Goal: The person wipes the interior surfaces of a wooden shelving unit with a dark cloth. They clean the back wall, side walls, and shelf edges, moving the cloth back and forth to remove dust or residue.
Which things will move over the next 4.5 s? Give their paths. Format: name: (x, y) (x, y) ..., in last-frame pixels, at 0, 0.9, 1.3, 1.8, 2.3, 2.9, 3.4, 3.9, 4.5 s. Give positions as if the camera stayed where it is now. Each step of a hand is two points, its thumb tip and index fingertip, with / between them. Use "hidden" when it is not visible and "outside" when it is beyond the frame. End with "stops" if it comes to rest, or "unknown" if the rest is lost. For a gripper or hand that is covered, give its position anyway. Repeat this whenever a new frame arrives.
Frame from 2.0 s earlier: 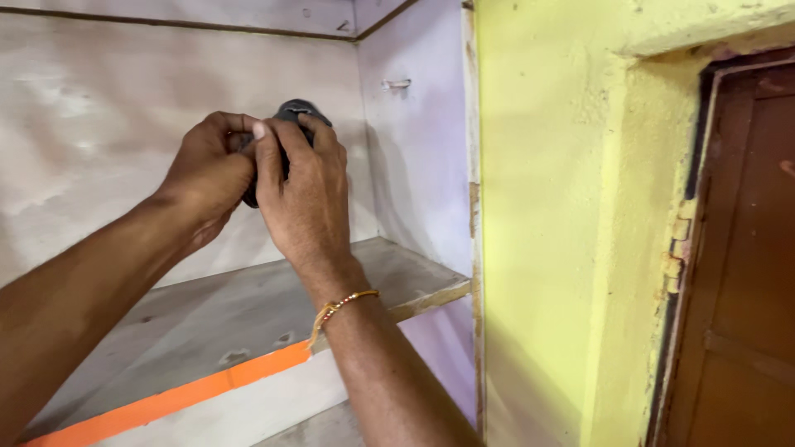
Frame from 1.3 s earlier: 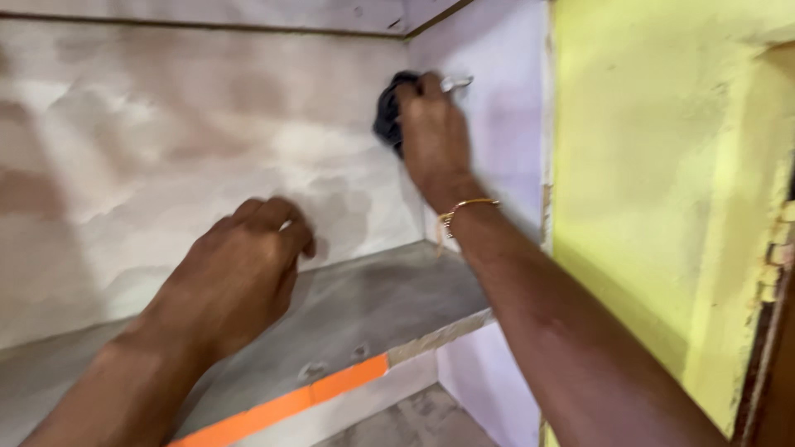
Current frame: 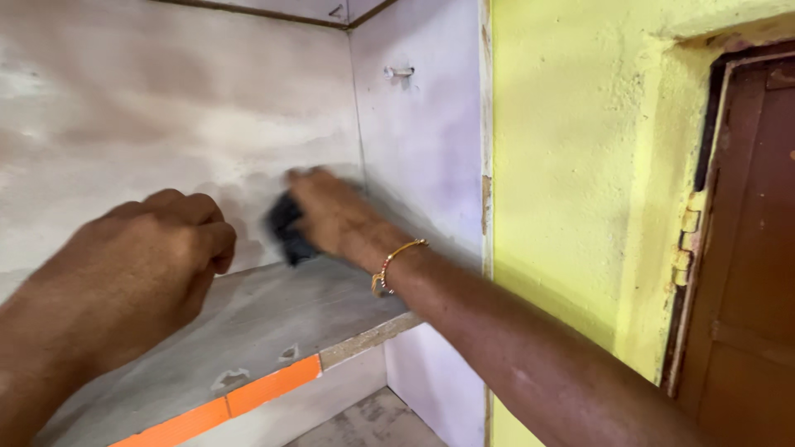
dark cloth: (289, 227) (317, 224) (267, 272) (312, 241) (275, 242) (334, 197) (154, 231) (6, 258) outside
left hand: (193, 260)/(202, 271) (216, 266)/(226, 266) (218, 261)/(226, 249) (17, 312)/(47, 304) outside/(18, 332) outside outside outside outside
right hand: (319, 210)/(307, 187) (334, 224)/(341, 204) (250, 250)/(266, 232) (327, 235)/(335, 218) (286, 240)/(299, 218) (317, 206)/(343, 193) (200, 236)/(151, 222) (132, 287)/(94, 267) outside

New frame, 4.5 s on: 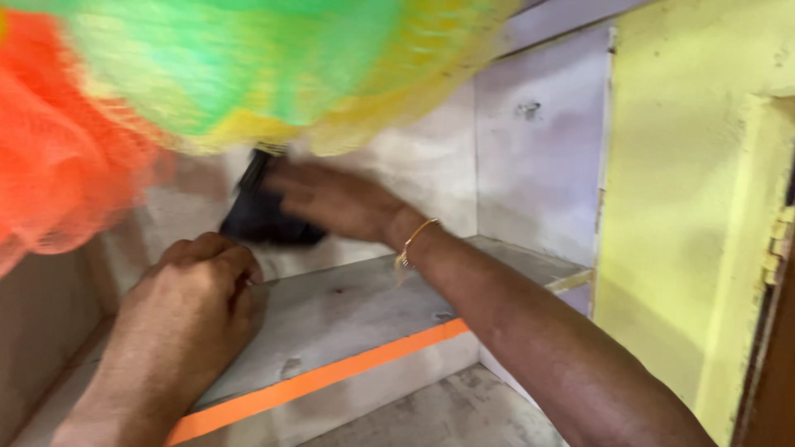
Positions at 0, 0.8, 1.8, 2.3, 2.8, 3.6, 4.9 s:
dark cloth: (265, 209) (227, 159) (225, 238) hidden hidden hidden (184, 332)
left hand: (260, 283)/(251, 275) (234, 266)/(241, 258) (178, 222)/(174, 206) (100, 277)/(96, 238) (107, 242)/(94, 206) (41, 280)/(42, 243) (108, 322)/(92, 238)
right hand: (284, 206)/(268, 181) (246, 144)/(241, 125) (191, 199)/(187, 183) (236, 214)/(208, 179) (239, 256)/(217, 251) (232, 258)/(218, 256) (165, 296)/(186, 300)

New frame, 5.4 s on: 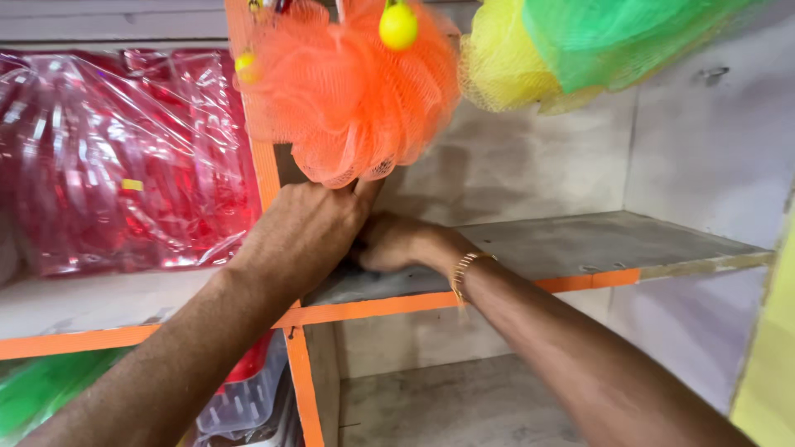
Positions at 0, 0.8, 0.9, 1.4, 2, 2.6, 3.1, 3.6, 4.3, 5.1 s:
dark cloth: (355, 251) (327, 289) (323, 295) (332, 291) (374, 273) (358, 299) (418, 268) (399, 265) (425, 252) (461, 247)
left hand: (339, 210)/(364, 157) (346, 213)/(372, 159) (349, 212)/(370, 165) (346, 234)/(368, 210) (351, 231)/(363, 212) (354, 249)/(374, 207) (350, 230)/(381, 189) (344, 232)/(377, 186) (354, 233)/(377, 196) (435, 256)/(453, 210)
right hand: (349, 260)/(351, 259) (342, 269)/(345, 268) (321, 285)/(324, 287) (337, 319)/(345, 298) (362, 346)/(363, 300) (363, 350)/(344, 303) (420, 268)/(415, 262) (417, 287)/(416, 285) (440, 243)/(446, 249) (482, 254)/(482, 261)

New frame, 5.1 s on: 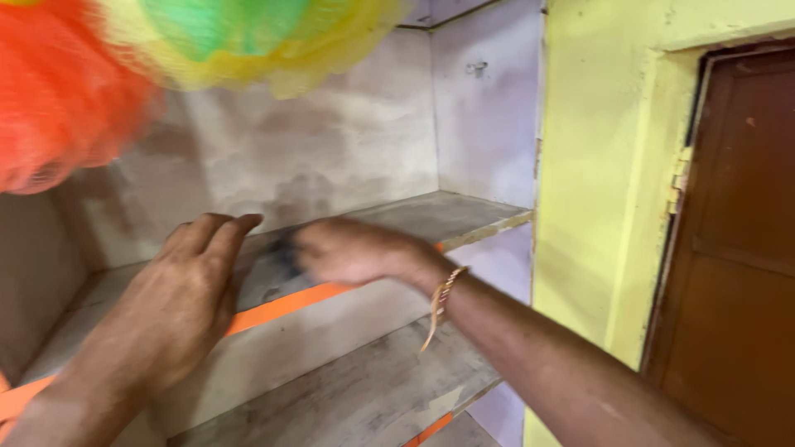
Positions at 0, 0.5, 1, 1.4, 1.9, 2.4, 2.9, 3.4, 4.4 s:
dark cloth: (283, 255) (290, 258) (375, 235) (434, 197) (471, 205) (470, 199) (487, 203) (402, 231) (438, 217)
left hand: (231, 278)/(249, 218) (238, 284)/(251, 224) (351, 241)/(369, 182) (353, 237)/(372, 197) (357, 241)/(371, 217) (360, 229)/(369, 215) (359, 231)/(364, 225) (357, 230)/(362, 209) (354, 230)/(359, 211)
right hand: (307, 259)/(312, 266) (302, 266)/(285, 266) (369, 234)/(361, 237) (445, 198)/(434, 200) (488, 204)/(477, 207) (486, 204)/(467, 206) (491, 213)/(485, 213) (420, 231)/(415, 231) (448, 222)/(437, 218)

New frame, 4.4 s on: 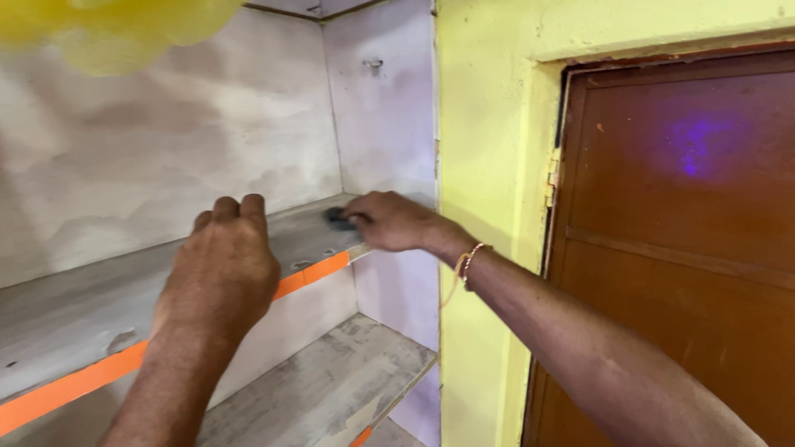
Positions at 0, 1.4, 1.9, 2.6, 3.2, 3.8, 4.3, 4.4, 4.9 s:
dark cloth: (342, 220) (369, 214) (324, 227) (351, 200) (189, 253) (258, 209) (282, 202) (238, 213) (132, 283)
left hand: (242, 241)/(248, 219) (238, 247)/(250, 236) (246, 244)/(256, 230) (211, 247)/(212, 242) (175, 246)/(195, 230) (177, 254)/(183, 225) (178, 244)/(183, 205) (157, 242)/(172, 179) outside
right hand: (353, 224)/(341, 221) (390, 220)/(373, 216) (345, 225)/(325, 216) (337, 210)/(357, 214) (222, 265)/(206, 267) (275, 227)/(269, 221) (307, 220)/(293, 216) (268, 230)/(251, 220) outside

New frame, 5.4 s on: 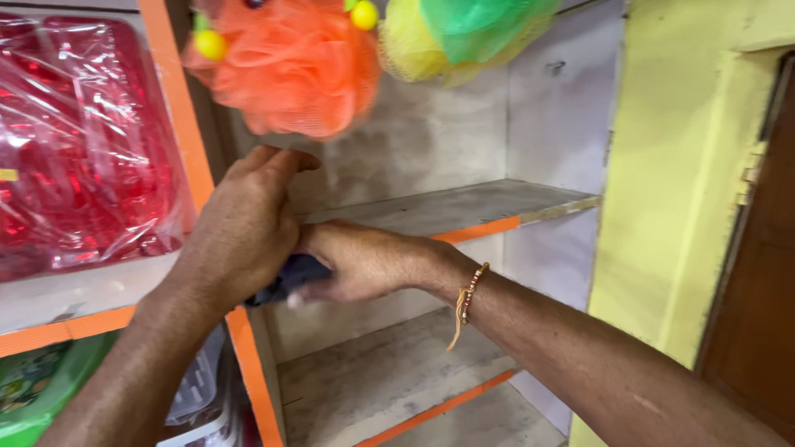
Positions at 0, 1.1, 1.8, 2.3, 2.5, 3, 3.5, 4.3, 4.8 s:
dark cloth: (288, 278) (484, 204) (569, 196) (561, 208) (560, 204) (493, 216) (502, 212) (442, 179) (456, 135)
left hand: (273, 203)/(307, 160) (424, 200)/(445, 183) (470, 216)/(484, 199) (484, 215)/(503, 194) (514, 238)/(537, 215) (418, 218)/(432, 192) (395, 219)/(405, 183) (441, 150)/(447, 168) (431, 147)/(452, 126)
right hand: (298, 307)/(280, 283) (509, 220)/(489, 206) (583, 213)/(568, 196) (559, 223)/(558, 201) (566, 219)/(571, 197) (500, 235)/(491, 216) (495, 228)/(492, 206) (459, 206)/(452, 161) (499, 184)/(492, 179)

